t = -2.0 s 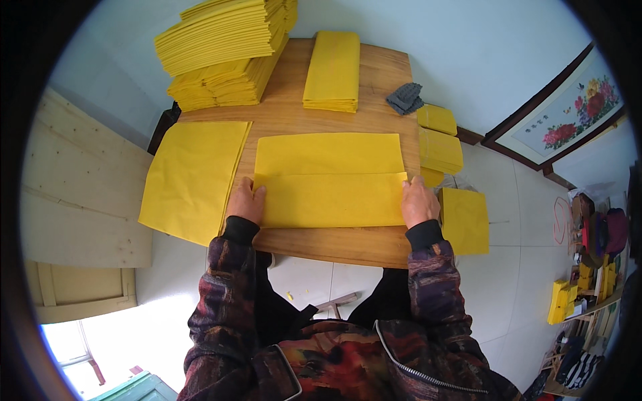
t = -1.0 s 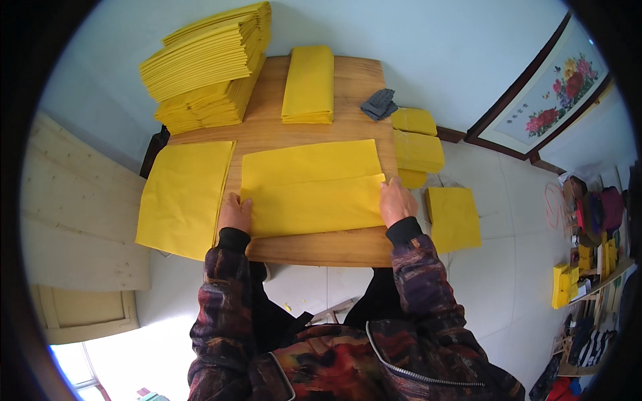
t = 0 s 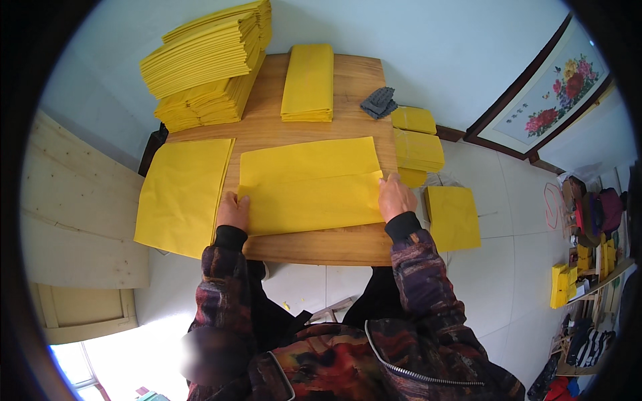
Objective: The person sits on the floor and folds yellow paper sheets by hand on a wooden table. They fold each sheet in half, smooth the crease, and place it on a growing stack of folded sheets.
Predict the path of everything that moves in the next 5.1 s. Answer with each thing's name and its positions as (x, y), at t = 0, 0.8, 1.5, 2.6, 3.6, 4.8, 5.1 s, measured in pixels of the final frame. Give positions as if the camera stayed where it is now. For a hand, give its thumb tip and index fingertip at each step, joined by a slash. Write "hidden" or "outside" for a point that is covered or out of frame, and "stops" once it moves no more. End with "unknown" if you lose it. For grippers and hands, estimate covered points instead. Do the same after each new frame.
yellow paper sheet: (311, 185) (310, 184) (304, 185) (312, 184) (310, 185) (322, 219) (320, 219)
left hand: (246, 197)/(237, 201) (250, 196)/(238, 195) (356, 201)/(353, 180) unknown
right hand: (381, 181)/(391, 185) (377, 179)/(386, 177) (365, 183)/(373, 173) (300, 220)/(303, 190) (331, 209)/(342, 176) (344, 261)/(348, 235) (334, 265)/(335, 241)

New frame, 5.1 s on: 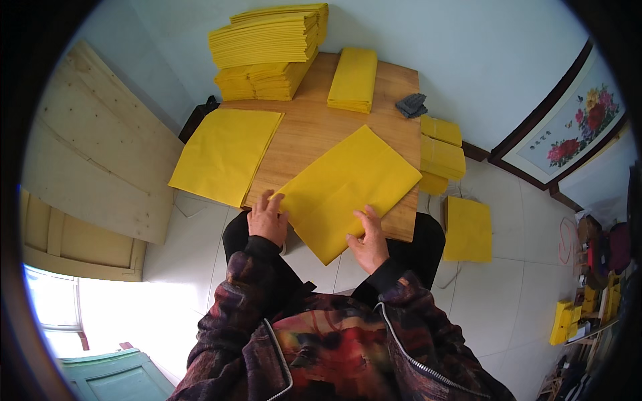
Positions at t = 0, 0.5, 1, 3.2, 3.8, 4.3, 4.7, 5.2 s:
yellow paper sheet: (347, 191) (345, 192) (351, 173) (335, 195) (341, 197) (339, 194) (342, 190) (340, 186)
left hand: (286, 216)/(282, 197) (287, 233)/(287, 220) (317, 227)/(319, 188) (358, 191)/(360, 168) (296, 173)/(284, 151) (276, 216)/(289, 198) (278, 206)/(281, 197) (280, 184)/(279, 179)
right hand: (352, 236)/(357, 213) (391, 198)/(378, 201) (389, 190)/(390, 179) (368, 194)/(378, 168) (382, 200)/(400, 173) (394, 238)/(394, 216) (397, 233)/(399, 221) (399, 195)/(407, 202)

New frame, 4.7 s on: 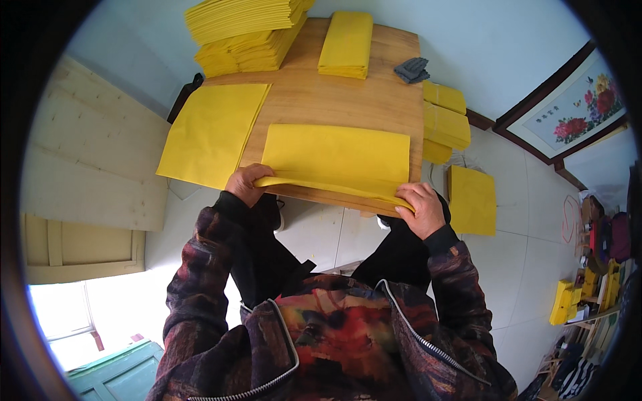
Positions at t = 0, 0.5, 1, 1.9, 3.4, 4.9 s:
left hand: (269, 184)/(272, 175) (271, 160)/(270, 155) (271, 162)/(261, 161) (270, 162)/(261, 151) (302, 151)/(293, 129) (355, 160)/(352, 135)
right hand: (399, 209)/(401, 196) (401, 167)/(410, 175) (401, 163)/(410, 169) (348, 173)/(354, 153) (324, 169)/(331, 144) (374, 160)/(388, 135)

